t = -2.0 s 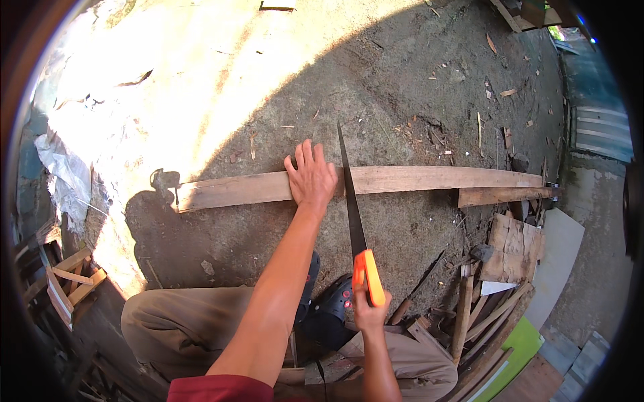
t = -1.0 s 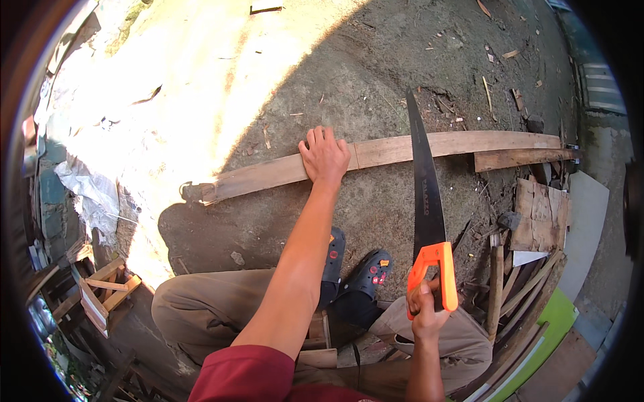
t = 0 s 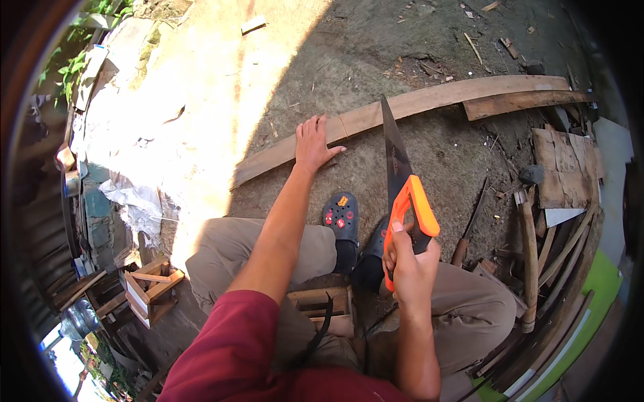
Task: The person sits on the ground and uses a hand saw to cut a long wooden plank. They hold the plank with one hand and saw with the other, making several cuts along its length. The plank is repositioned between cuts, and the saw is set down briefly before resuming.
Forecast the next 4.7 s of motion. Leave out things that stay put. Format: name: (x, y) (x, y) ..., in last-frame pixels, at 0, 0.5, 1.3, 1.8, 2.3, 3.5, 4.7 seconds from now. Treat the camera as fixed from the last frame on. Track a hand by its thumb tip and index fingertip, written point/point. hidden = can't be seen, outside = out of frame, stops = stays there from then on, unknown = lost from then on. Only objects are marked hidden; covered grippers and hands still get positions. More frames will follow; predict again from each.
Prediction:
hand saw with orange handle: (401, 183) (384, 175) (371, 173) (367, 174) (360, 175) (356, 138) (351, 143)
long wooden plank: (358, 120) (363, 119) (363, 117) (362, 116) (363, 114) (371, 114) (368, 116)
left hand: (346, 149)/(326, 117) (340, 145)/(329, 122) (341, 143)/(330, 119) (337, 139)/(328, 119) (337, 139)/(328, 118) (335, 137)/(330, 118) (337, 147)/(332, 125)
right hand: (395, 223)/(398, 240) (381, 226)/(379, 244) (369, 227)/(371, 240) (366, 230)/(369, 243) (362, 230)/(369, 242) (368, 176)/(373, 194) (361, 192)/(365, 204)

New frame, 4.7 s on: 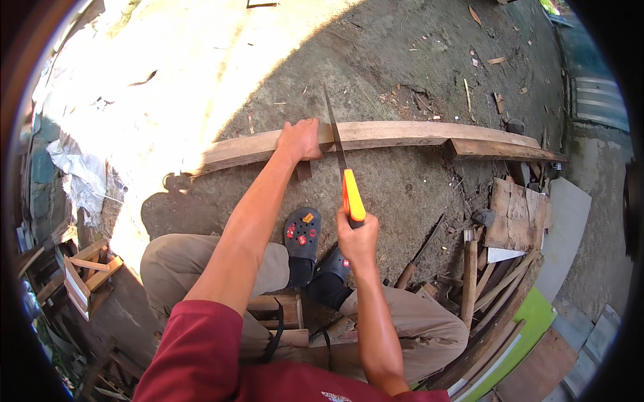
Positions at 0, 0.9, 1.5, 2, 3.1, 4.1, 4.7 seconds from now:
hand saw with orange handle: (343, 167) (350, 218) (346, 151) (343, 146) (342, 178) (349, 231) (348, 173)
left hand: (316, 158)/(315, 133) (319, 152)/(314, 125) (319, 157)/(316, 131) (315, 144)/(310, 120) (305, 124)/(299, 130) stops
right hand: (343, 219)/(344, 230) (344, 276)/(343, 275) (341, 199)/(341, 208) (338, 191)/(338, 194) (335, 232)/(347, 221) (348, 280)/(349, 281) (346, 218)/(347, 227)

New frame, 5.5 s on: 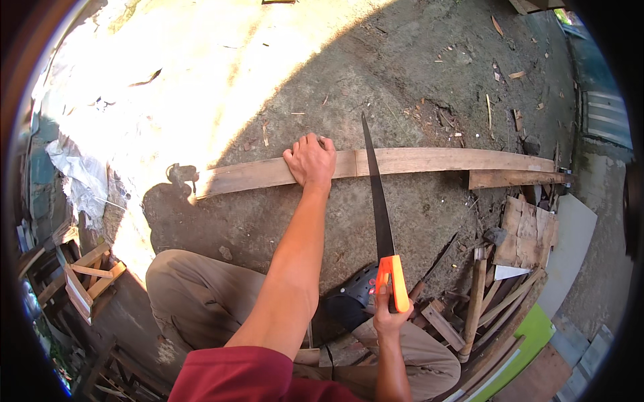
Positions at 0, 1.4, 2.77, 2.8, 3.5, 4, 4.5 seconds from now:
hand saw with orange handle: (383, 233) (367, 242) (375, 268) (376, 261) (376, 252) (364, 202) (361, 217)
right hand: (379, 287)/(379, 287) (364, 293)/(367, 300) (371, 315)/(371, 312) (372, 319)/(373, 316) (374, 312)/(372, 311) (361, 262)/(360, 264) (353, 276)/(355, 276)

